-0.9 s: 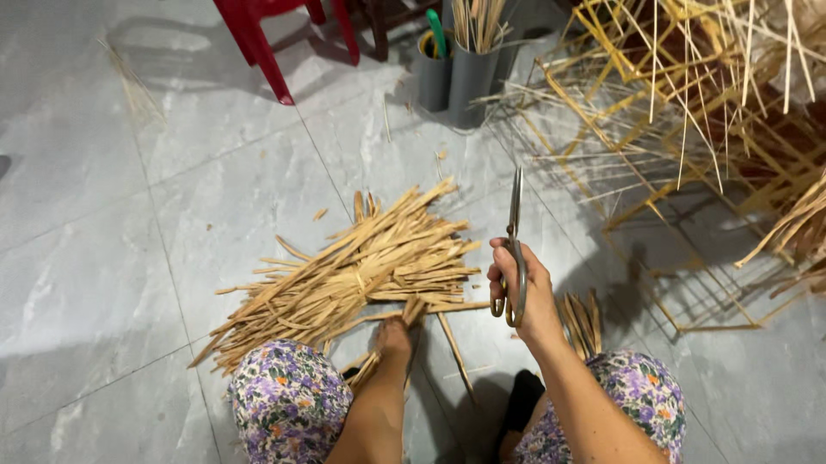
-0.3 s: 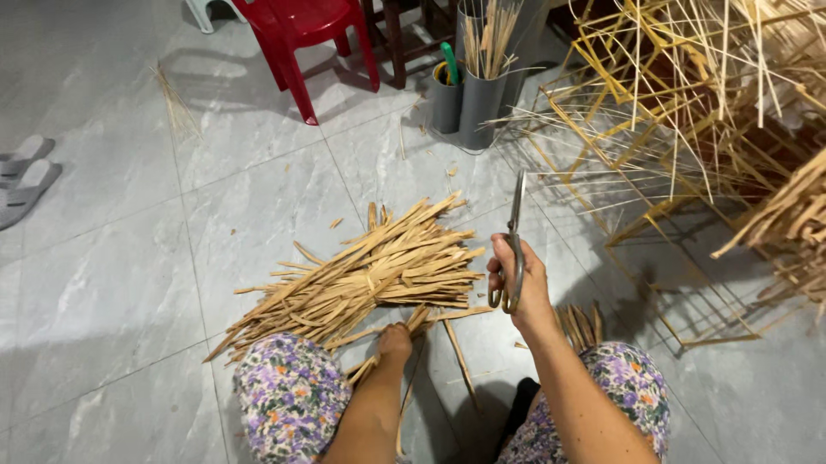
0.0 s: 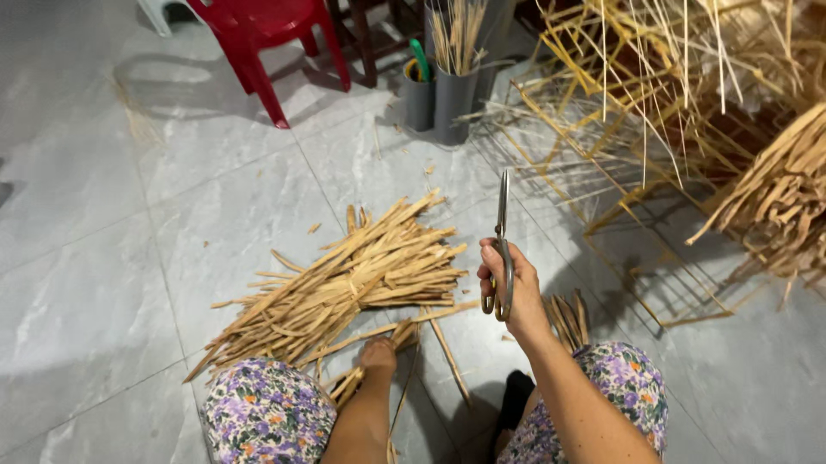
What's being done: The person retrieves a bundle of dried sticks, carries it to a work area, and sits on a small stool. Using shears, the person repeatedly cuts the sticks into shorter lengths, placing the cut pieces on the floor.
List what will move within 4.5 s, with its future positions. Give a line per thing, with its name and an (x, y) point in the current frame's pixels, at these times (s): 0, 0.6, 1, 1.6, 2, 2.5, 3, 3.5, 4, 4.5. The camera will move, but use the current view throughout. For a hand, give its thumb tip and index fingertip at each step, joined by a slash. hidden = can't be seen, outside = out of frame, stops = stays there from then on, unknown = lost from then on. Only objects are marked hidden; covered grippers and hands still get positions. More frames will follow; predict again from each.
large metal shears: (499, 240) (506, 224) (514, 225) (483, 236) (445, 258) (439, 261) (438, 263) (443, 254) (448, 248) (408, 262)
handful of short dried sticks: (377, 356) (408, 329) (404, 289) (422, 303) (407, 295) (405, 295) (403, 294) (403, 292) (382, 270) (382, 274)
left hand: (389, 329)/(388, 331) (428, 302)/(416, 295) (425, 267)/(413, 261) (444, 283)/(440, 267) (424, 272)/(416, 260) (424, 272)/(418, 259) (423, 272)/(417, 261) (418, 267)/(414, 258) (395, 246)/(402, 242) (372, 247)/(390, 231)
right hand: (486, 249)/(479, 246) (493, 232)/(486, 227) (476, 254)/(493, 224) (448, 266)/(466, 234) (423, 290)/(449, 247) (419, 286)/(441, 253) (417, 291)/(432, 258) (421, 285)/(434, 254) (423, 280)/(436, 246) (399, 293)/(403, 256)

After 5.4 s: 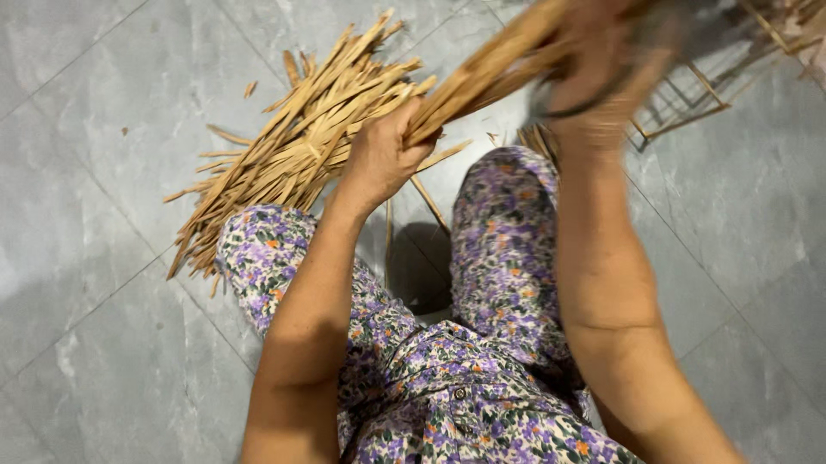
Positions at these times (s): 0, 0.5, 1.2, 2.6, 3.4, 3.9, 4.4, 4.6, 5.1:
large metal shears: (639, 45) (594, 131) (573, 172) (582, 154) (446, 64) (456, 61) (453, 46) (453, 36) (444, 33)
handful of short dried sticks: (529, 45) (812, 211) (567, 216) (591, 226) (591, 226) hidden hidden hidden hidden
few long pale dried sticks: hidden hidden hidden hidden hidden (300, 109) (301, 103) (313, 79) (422, 63)
left hand: (437, 143)/(434, 110) (415, 146)/(410, 116) (396, 128)/(386, 102) (149, 354)/(140, 315) (304, 110)/(289, 102) (303, 127)/(274, 95) (315, 118)/(299, 109) (327, 92)/(316, 81) (441, 154)/(432, 141)
right hand: outside (772, 191)/(813, 157) (565, 188)/(579, 178) (577, 159)/(588, 161) (435, 95)/(446, 55) (447, 99)/(463, 59) (443, 84)/(458, 47) (435, 66)/(447, 40) (411, 66)/(428, 48)

